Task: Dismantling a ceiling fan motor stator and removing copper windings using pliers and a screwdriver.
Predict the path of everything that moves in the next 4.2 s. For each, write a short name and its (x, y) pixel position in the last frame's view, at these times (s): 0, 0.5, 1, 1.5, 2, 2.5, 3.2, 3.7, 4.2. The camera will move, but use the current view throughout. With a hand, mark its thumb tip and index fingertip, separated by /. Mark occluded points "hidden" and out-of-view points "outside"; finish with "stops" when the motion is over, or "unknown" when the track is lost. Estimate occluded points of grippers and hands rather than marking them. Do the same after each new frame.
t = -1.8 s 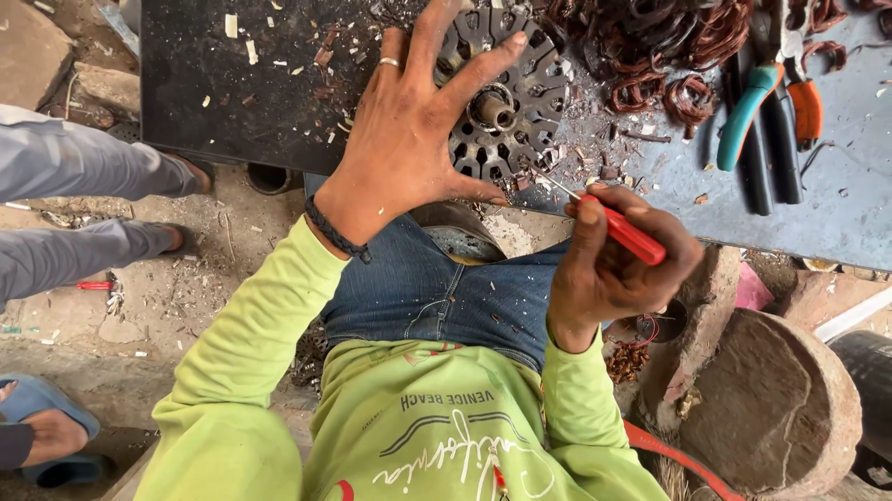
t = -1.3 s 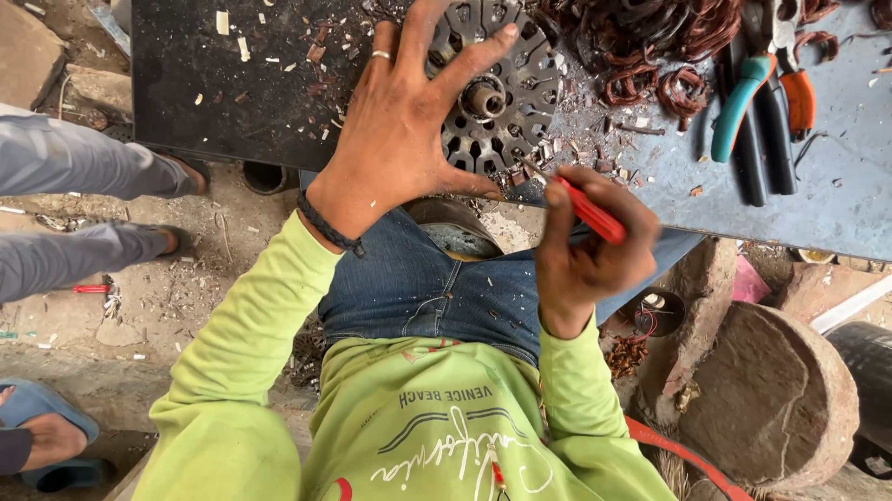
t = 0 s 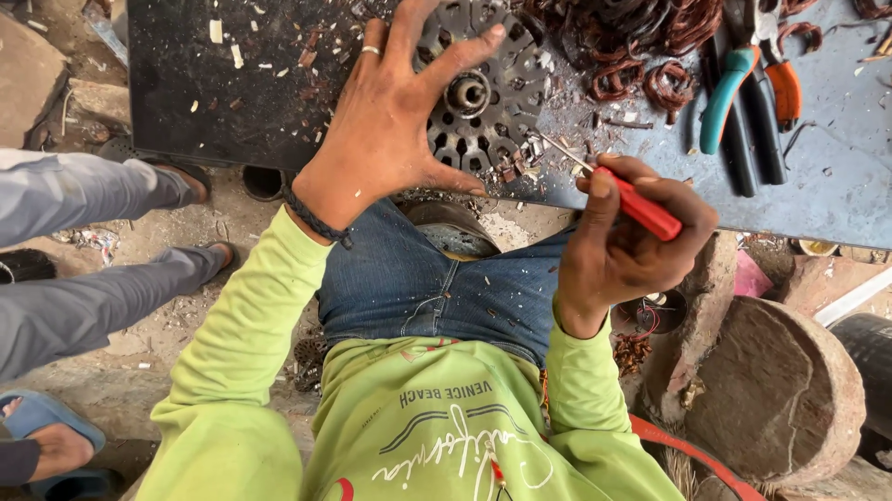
red-handled screwdriver: (619, 191) (609, 193) (613, 196) (565, 183) (589, 197) (562, 178) (550, 174) (503, 148) (563, 168)
left hand: (474, 193)/(497, 43) (474, 191)/(498, 48) (476, 196)/(500, 46) (475, 189)/(499, 46) (436, 190)/(490, 56) (434, 179)/(460, 40) (438, 153)/(386, 13) (453, 170)/(407, 45) (438, 153)/(401, 31)
right hand: (598, 173)/(644, 183) (600, 172)/(639, 187) (602, 176)/(642, 184) (547, 167)/(584, 171) (558, 179)/(599, 178) (538, 176)/(576, 173) (537, 168)/(597, 160) (504, 143)/(533, 115) (544, 158)/(604, 141)

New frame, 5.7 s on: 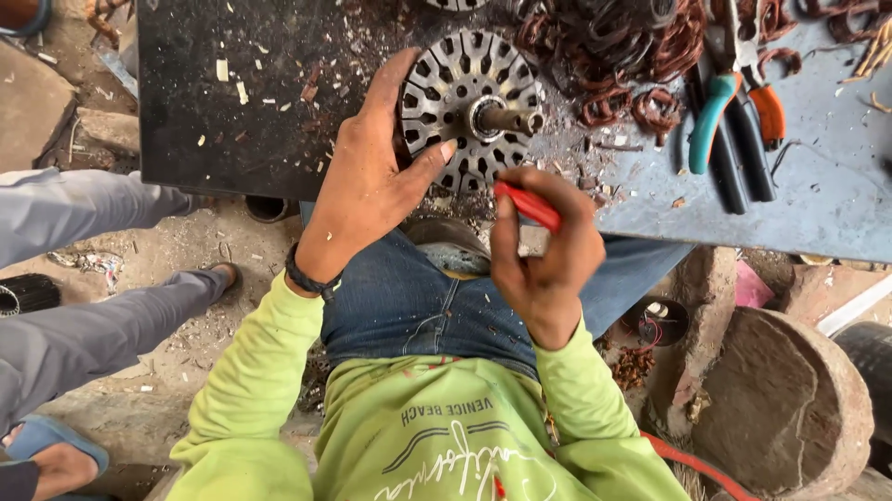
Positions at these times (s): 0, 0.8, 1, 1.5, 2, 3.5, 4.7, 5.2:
red-handled screwdriver: (519, 200) (529, 200) (521, 188) (530, 191) (578, 204) (516, 213) (575, 178) (575, 178)
left hand: (451, 144)/(414, 47) (441, 136)/(413, 43) (443, 127)/(416, 41) (437, 113)/(422, 47) (424, 103)/(407, 46) (436, 82)/(414, 35) stops
right hand: (504, 193)/(536, 177) (515, 190)/(554, 169) (505, 186)/(535, 167) (513, 184)/(545, 173) (572, 203)/(636, 189) (512, 200)/(523, 205) unknown

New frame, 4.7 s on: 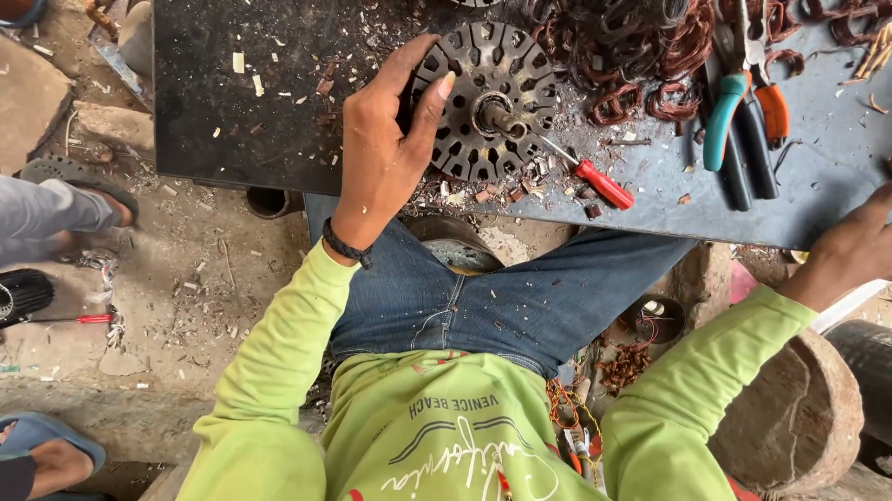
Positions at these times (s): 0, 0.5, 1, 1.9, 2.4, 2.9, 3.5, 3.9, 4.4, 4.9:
red-handled screwdriver: (590, 174) (590, 174) (590, 174) (635, 172) (602, 145) (618, 138) (592, 203) (555, 203) (502, 185) (532, 179)
left hand: (448, 79)/(438, 38) (450, 81)/(440, 40) (447, 82)/(439, 40) (443, 92)/(431, 46) (447, 93)/(429, 41) (441, 94)/(417, 42) (427, 102)/(406, 51) (433, 100)/(423, 45) (429, 104)/(413, 52) (430, 92)/(423, 44)

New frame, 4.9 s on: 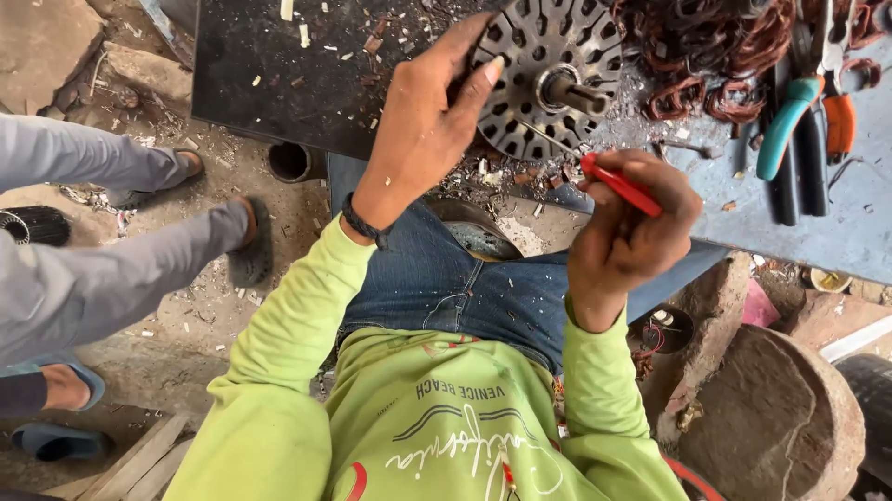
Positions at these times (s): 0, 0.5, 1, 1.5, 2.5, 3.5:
red-handled screwdriver: (599, 173) (608, 191) (617, 195) (603, 187) (653, 209) (616, 212)
left hand: (498, 66)/(497, 13) (511, 69)/(509, 22) (513, 53)/(511, 11) (503, 82)/(498, 21) (504, 43)/(491, 6) (527, 64)/(520, 16)
right hand: (609, 171)/(634, 173) (614, 188)/(646, 197) (624, 199)/(663, 201) (613, 183)/(648, 178) (654, 209)/(711, 203) (601, 193)/(634, 202)

